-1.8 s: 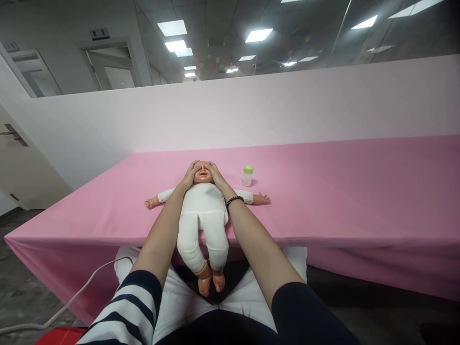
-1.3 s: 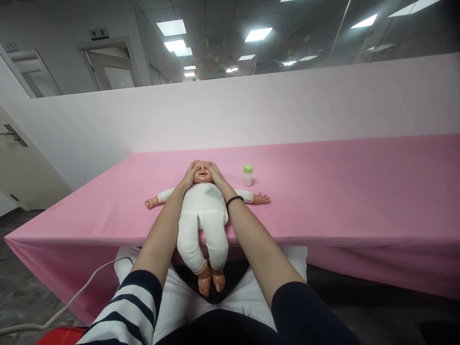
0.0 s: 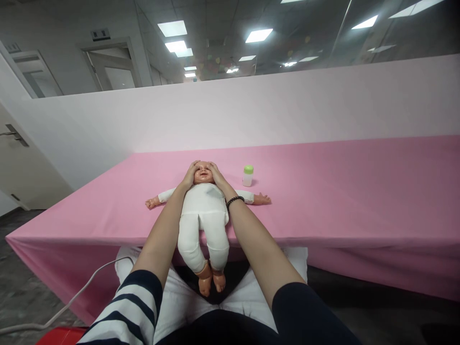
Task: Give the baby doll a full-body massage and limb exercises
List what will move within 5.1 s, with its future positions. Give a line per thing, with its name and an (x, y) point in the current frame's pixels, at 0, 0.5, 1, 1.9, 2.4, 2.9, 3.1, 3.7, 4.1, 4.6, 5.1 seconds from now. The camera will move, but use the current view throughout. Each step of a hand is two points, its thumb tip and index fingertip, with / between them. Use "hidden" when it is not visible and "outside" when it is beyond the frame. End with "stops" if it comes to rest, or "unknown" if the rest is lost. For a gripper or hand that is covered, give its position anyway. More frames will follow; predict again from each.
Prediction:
left hand: (200, 166)/(200, 161) (202, 167)/(201, 161) (200, 166)/(200, 161) (198, 166)/(201, 162) (201, 165)/(200, 160) (202, 167)/(198, 162) (201, 167)/(199, 161) (206, 179)/(198, 161) stops
right hand: (207, 165)/(207, 162) (205, 166)/(207, 163) (207, 165)/(207, 163) (207, 164)/(207, 163) (205, 166)/(210, 160) (204, 167)/(206, 161) (203, 168)/(207, 160) (202, 178)/(210, 161) stops

